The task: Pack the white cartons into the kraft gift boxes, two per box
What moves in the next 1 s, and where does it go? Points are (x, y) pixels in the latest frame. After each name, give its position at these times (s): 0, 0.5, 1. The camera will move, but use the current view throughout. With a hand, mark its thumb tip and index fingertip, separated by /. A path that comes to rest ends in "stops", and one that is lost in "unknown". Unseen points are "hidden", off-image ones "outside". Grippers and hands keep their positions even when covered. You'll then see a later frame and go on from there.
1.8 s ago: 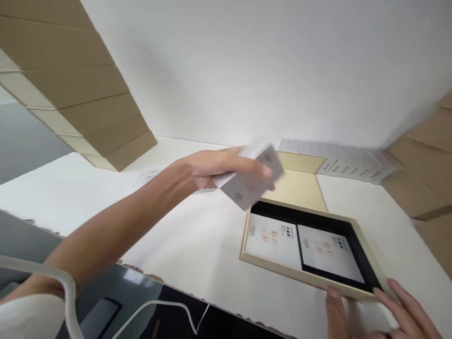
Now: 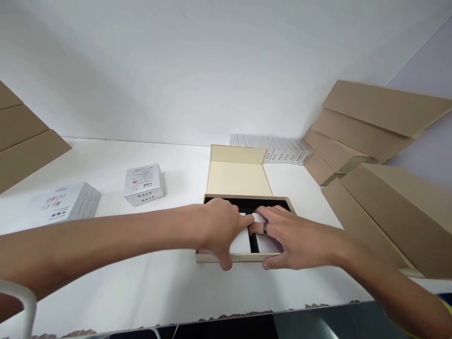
left hand: (227, 272)/(243, 231) (233, 272)/(247, 231) (237, 271)/(244, 231)
right hand: (265, 265)/(255, 241) (265, 263)/(263, 247) (260, 263)/(253, 243)

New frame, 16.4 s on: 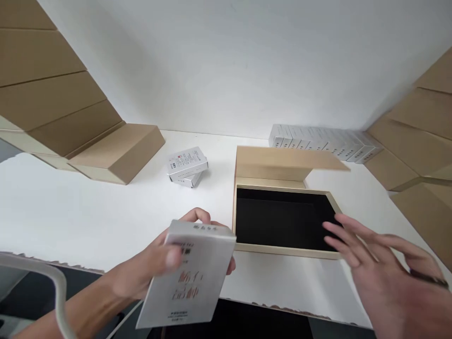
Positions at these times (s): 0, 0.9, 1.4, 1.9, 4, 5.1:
pair of white printed cartons: (189, 275) (271, 224) (261, 229) stops
white printed carton: (187, 162) (187, 162) (187, 162) (188, 158) (195, 148) (315, 234)
left hand: (176, 252)/(210, 231) (274, 230)/(285, 217) (258, 195)/(250, 187) (198, 153)/(182, 123) (220, 142)/(188, 110) (218, 169)/(197, 149)
right hand: (362, 259)/(354, 235) (303, 254)/(314, 241) (304, 254)/(315, 241) (304, 252)/(316, 239) (304, 253)/(317, 241) (303, 255)/(355, 242)

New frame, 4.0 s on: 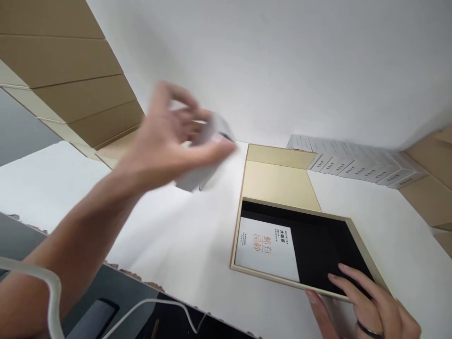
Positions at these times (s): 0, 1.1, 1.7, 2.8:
kraft gift box with hinged lid: (297, 240) (298, 242) (300, 244) (311, 242)
white printed carton: (205, 153) (328, 265) (328, 265) hidden
white printed carton: (200, 181) (200, 181) (201, 188) (358, 273)
left hand: (231, 149)/(202, 114) (226, 175)/(208, 153) (214, 195)/(212, 162) (438, 313)/(375, 241)
right hand: (313, 284)/(330, 274) (311, 287)/(382, 288) (313, 287)/(349, 286) (384, 325)/outside

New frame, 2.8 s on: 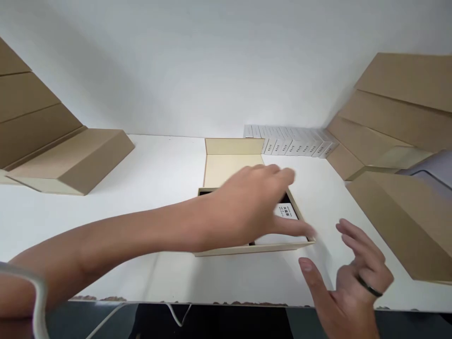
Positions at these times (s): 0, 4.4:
kraft gift box with hinged lid: (251, 212) (59, 143)
left hand: (318, 233)/(292, 198) (71, 178)/outside

